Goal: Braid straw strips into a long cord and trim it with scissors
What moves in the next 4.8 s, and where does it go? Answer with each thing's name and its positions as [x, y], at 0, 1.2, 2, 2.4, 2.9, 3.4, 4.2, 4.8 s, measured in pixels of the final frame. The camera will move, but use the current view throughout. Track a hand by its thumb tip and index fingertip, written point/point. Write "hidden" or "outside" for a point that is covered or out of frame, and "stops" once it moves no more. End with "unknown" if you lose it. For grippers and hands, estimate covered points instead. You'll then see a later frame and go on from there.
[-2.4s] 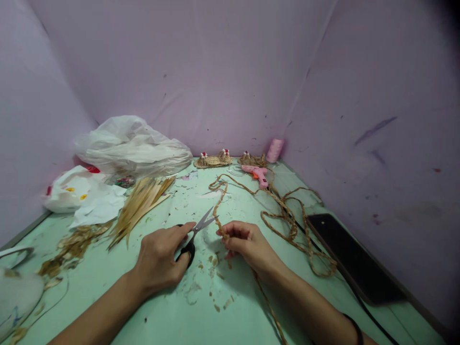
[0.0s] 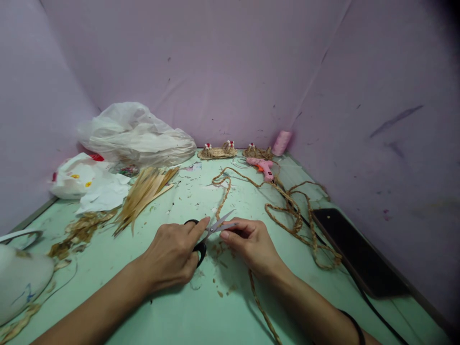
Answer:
black-handled scissors: [208, 233] [199, 202] [191, 192] [197, 197] [208, 221] [211, 227] [206, 222] [195, 192]
braided straw cord: [218, 217] [210, 229] [209, 228] [213, 225] [222, 212] [221, 213] [223, 218] [211, 231]
left hand: [191, 250]/[210, 221] [210, 207]/[209, 200] [203, 207]/[197, 189] [209, 211]/[203, 194] [195, 235]/[207, 215] [195, 239]/[211, 216] [190, 232]/[210, 221] [208, 202]/[202, 188]
right hand: [220, 236]/[218, 232] [212, 245]/[208, 228] [209, 255]/[212, 243] [212, 234]/[211, 240] [225, 226]/[224, 222] [231, 231]/[227, 223] [233, 231]/[230, 226] [218, 244]/[218, 246]

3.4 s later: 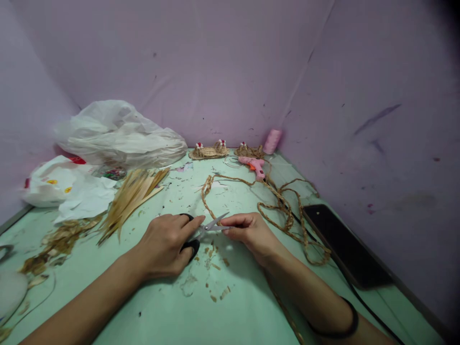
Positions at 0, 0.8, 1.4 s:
black-handled scissors: [203, 230] [197, 225] [185, 195]
braided straw cord: [213, 216] [215, 220] [202, 234]
left hand: [187, 243]/[203, 218] [181, 237]/[202, 224] [199, 205]/[193, 190]
right hand: [223, 234]/[219, 225] [225, 234]/[222, 228] [210, 248]/[210, 249]

